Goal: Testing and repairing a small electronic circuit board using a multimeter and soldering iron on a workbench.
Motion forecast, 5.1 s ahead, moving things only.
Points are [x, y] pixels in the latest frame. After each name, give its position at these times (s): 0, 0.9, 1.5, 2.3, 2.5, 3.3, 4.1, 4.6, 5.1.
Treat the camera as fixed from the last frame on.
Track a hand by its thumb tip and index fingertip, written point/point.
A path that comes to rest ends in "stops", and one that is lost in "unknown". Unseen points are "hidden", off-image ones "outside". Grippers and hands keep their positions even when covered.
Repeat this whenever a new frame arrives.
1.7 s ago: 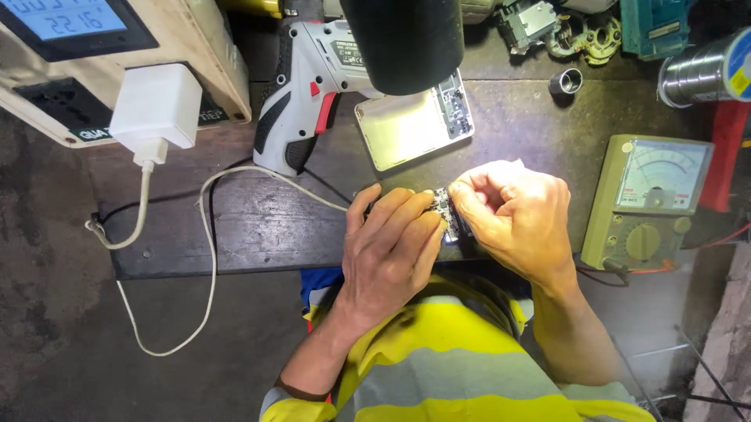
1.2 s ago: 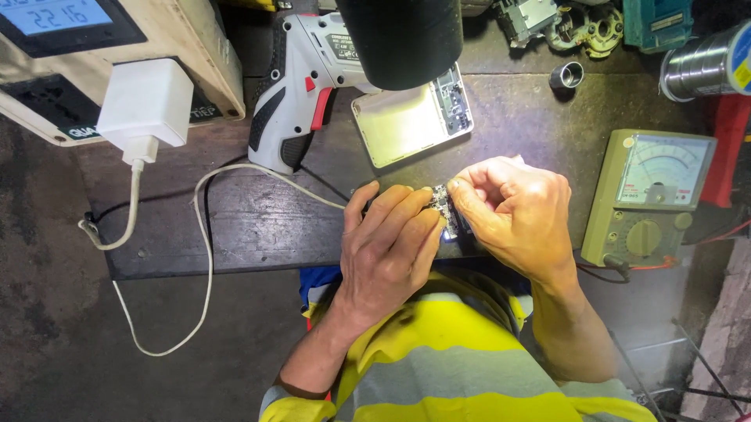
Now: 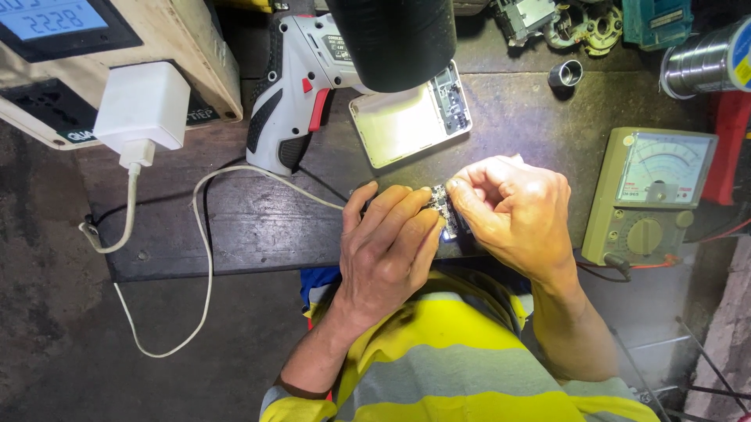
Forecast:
left hand: [440, 222]/[436, 216] [440, 223]/[436, 216] [441, 224]/[442, 212] [430, 228]/[448, 217] [428, 234]/[451, 229] [425, 237]/[456, 234] [435, 239]/[450, 221] [436, 236]/[449, 216] [433, 233]/[444, 209]

